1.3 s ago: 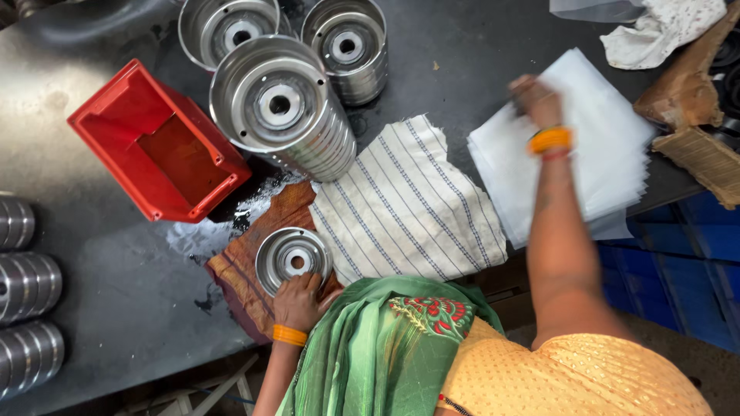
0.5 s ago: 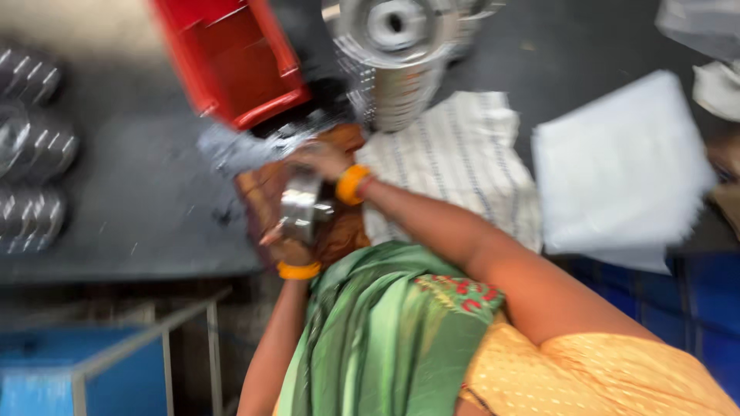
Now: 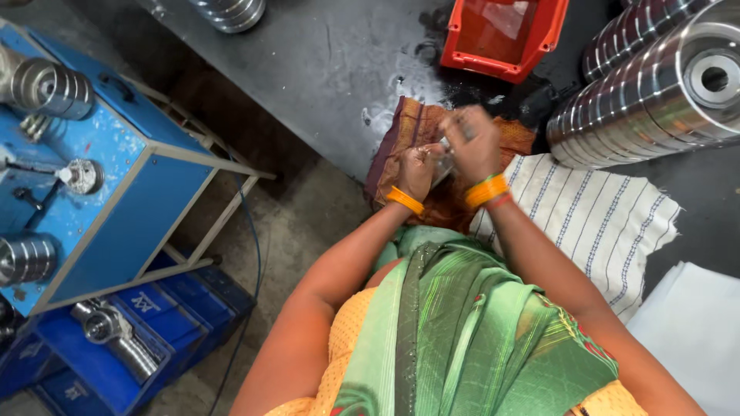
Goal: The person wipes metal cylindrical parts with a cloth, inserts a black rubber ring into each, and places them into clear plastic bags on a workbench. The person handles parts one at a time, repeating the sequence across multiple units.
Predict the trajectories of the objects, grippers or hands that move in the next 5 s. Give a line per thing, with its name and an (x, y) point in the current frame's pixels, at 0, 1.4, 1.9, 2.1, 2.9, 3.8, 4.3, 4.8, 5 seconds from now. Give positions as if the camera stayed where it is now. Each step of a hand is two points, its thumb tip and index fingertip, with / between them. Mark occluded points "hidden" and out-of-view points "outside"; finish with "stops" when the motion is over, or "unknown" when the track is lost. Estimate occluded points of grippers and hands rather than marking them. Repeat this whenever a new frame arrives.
steel cylindrical part: (439, 162) (447, 141) (446, 138) (449, 141) (455, 139) (635, 215) outside hidden hidden
small grey wiping rag: hidden (474, 147) (493, 140) (453, 142) hidden (645, 247) (659, 242) (671, 238) (675, 237)
left hand: (433, 148)/(435, 157) (440, 121)/(442, 114) (441, 186)/(439, 161) (445, 186)/(422, 143) (441, 181)/(428, 158) (424, 167)/(414, 142) (423, 169)/(410, 147) outside outside
right hand: (448, 126)/(449, 125) (457, 156)/(467, 141) (490, 135)/(485, 125) (455, 145)/(454, 132) (475, 136)/(469, 126) (622, 241)/(630, 215) (734, 103)/outside unknown

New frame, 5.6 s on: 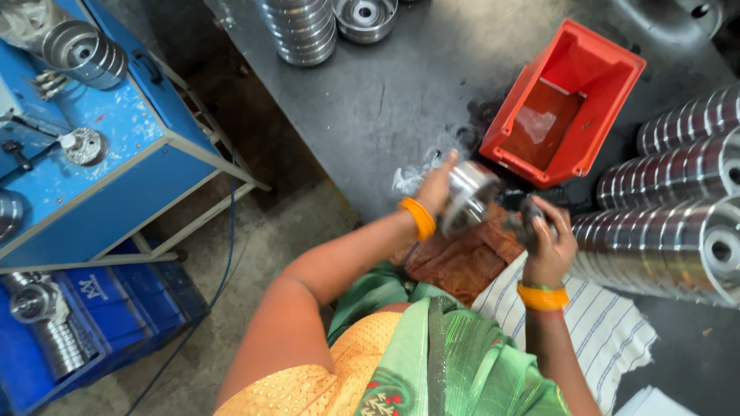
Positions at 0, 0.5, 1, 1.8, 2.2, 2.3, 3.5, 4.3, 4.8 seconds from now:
steel cylindrical part: (467, 199) (471, 241) (450, 215) (480, 248) (477, 237) (480, 233) (464, 219) (458, 218) (457, 218)
small grey wiping rag: (526, 223) (494, 210) (477, 183) (514, 212) hidden hidden (461, 212) (456, 213) hidden
left hand: (451, 149)/(458, 168) (439, 234)/(441, 239) (443, 206)/(439, 215) (469, 217)/(477, 215) (471, 212)/(476, 209) (486, 221)/(487, 214) (448, 259)/(444, 209) (443, 255)/(437, 208) (441, 255)/(432, 203)
right hand: (533, 222)/(532, 206) (487, 208)/(485, 205) (472, 186)/(473, 182) (508, 219)/(507, 216) (481, 245)/(496, 237) (489, 245)/(501, 236) (464, 218)/(465, 210) (454, 218)/(451, 210) (441, 212)/(439, 203)

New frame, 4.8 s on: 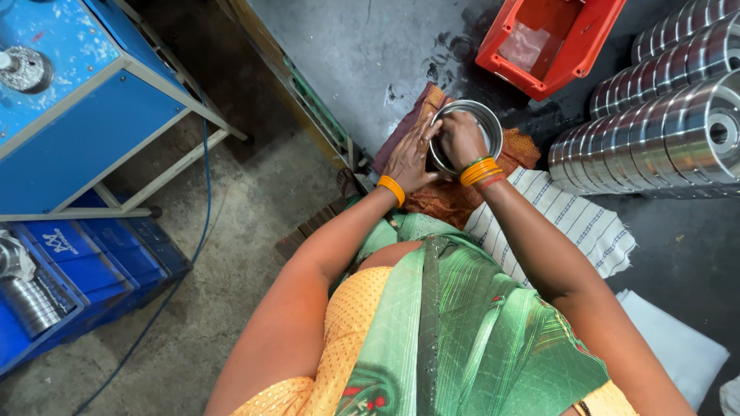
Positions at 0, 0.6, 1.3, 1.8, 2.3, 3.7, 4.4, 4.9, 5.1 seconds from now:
steel cylindrical part: (465, 139) (482, 132) (641, 267) outside hidden hidden hidden hidden hidden
small grey wiping rag: hidden hidden hidden hidden outside (428, 106) stops
white striped cloth: (561, 231) (561, 231) (561, 231) (561, 231) (561, 231) (561, 231) (526, 226) (509, 213) (504, 204)
left hand: (449, 180)/(437, 122) (449, 167)/(438, 122) (444, 179)/(448, 152) (450, 185)/(456, 161) (451, 181)/(460, 155) (430, 238)/(421, 218) (429, 232)/(438, 226) (455, 227)/(434, 208) (444, 209)/(434, 197)
right hand: (446, 135)/(444, 126) (456, 174)/(455, 153) (616, 282)/(628, 264) (725, 189)/outside outside (534, 281)/(518, 271) (493, 243)/(456, 236) (444, 239)/(437, 236) (452, 230)/(441, 225)

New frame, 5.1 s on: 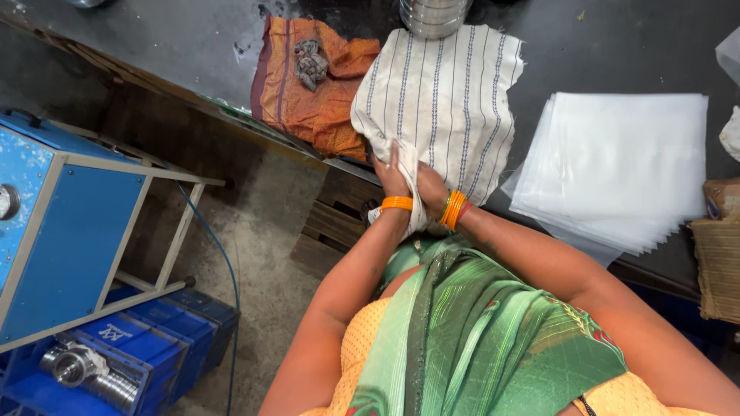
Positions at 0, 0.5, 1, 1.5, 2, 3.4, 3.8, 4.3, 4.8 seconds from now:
steel cylindrical part: hidden hidden hidden hidden hidden hidden hidden (511, 128) (514, 105)
white striped cloth: (439, 113) (446, 116) (417, 106) stops
clear plastic bag: hidden hidden (625, 150) (644, 141) (723, 98) (401, 78) (446, 104) (476, 92) (522, 105)
left hand: (392, 148)/(381, 142) (392, 131)/(402, 143) (339, 156)/(321, 135) (447, 157)/(445, 148) (553, 142)/(550, 141) (387, 126)/(391, 114) (476, 118)/(477, 107) (534, 137)/(548, 121) (501, 55)/(509, 64)
right hand: (403, 165)/(394, 165) (432, 140)/(396, 142) (544, 158)/(555, 141) (611, 166)/(622, 162) (659, 153)/(664, 154) unknown

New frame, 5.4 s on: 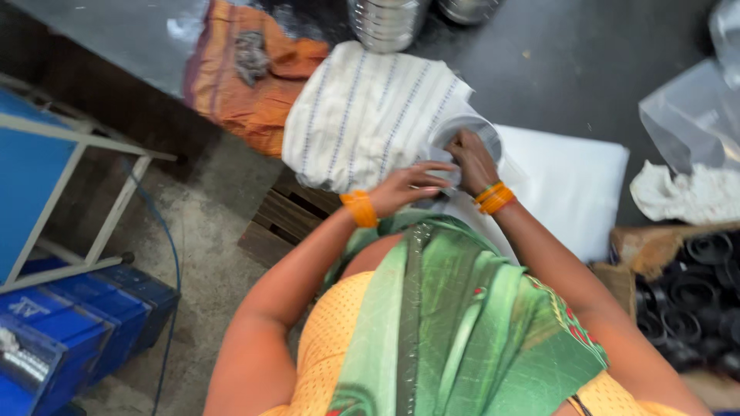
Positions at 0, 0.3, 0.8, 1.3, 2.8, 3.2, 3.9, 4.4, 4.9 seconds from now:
steel cylindrical part: (466, 148) (476, 140) (475, 146) (473, 144) (464, 153) (456, 150) (477, 138) (474, 121) (461, 154)
clear plastic bag: (466, 153) (474, 147) (474, 149) (474, 148) (471, 152) (461, 147) (491, 128) (484, 111) (464, 156)
left hand: (431, 191)/(436, 182) (360, 287)/(384, 278) (233, 373)/(272, 347) (389, 201)/(396, 185) (417, 132)/(428, 136) (429, 140)/(437, 118) (463, 158)/(464, 147) (496, 187)/(490, 176) (442, 193)/(427, 131)
right hand: (444, 175)/(447, 155) (456, 176)/(446, 149) (479, 188)/(480, 170) (452, 170)/(458, 166) (730, 216)/(739, 212) (468, 141)/(468, 133) (427, 171)/(421, 150) (419, 176)/(415, 154) (470, 125)/(476, 123)

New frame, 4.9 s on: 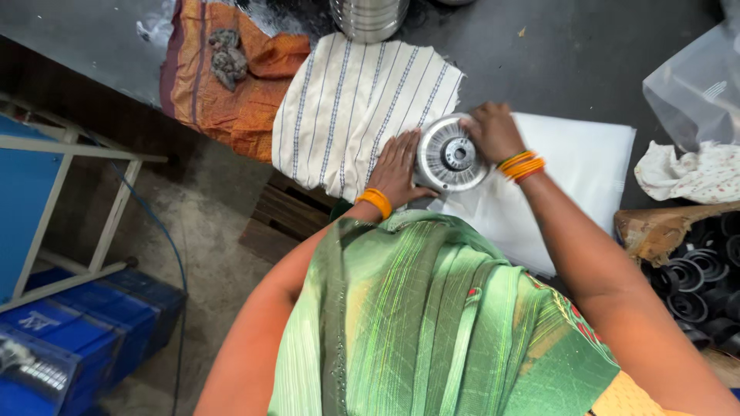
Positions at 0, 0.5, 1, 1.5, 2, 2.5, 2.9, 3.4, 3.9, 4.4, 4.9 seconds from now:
steel cylindrical part: hidden hidden outside outside outside outside outside (518, 72) (449, 101) (444, 98) (438, 127)
steel cylindrical part: (453, 154) (479, 163) outside outside stops
clear plastic bag: (456, 156) (479, 160) outside outside stops
clear plastic bag: hidden hidden (529, 183) (529, 183) (510, 172) (450, 143) (320, 81) (386, 71) (404, 64) (437, 77) (453, 117)
black rubber ring: (459, 154) (467, 182) hidden hidden hidden hidden hidden hidden hidden hidden hidden
left hand: (437, 192)/(417, 128) (421, 195)/(418, 143) (425, 172)/(421, 139) (424, 171)/(423, 141) (479, 182)/(474, 170) (417, 125)/(395, 117) (285, 106)/(283, 83) (385, 68)/(377, 68) (478, 119)/(485, 103) (487, 155)/(501, 143) (430, 62)/(433, 72)
right hand: (463, 118)/(469, 115) (480, 161)/(499, 142) outside (502, 187)/(519, 177) (510, 168)/(515, 173) (485, 118)/(492, 114) outside (544, 93)/(549, 46) (466, 150)/(473, 122) (484, 136)/(473, 119) (464, 146)/(475, 131)

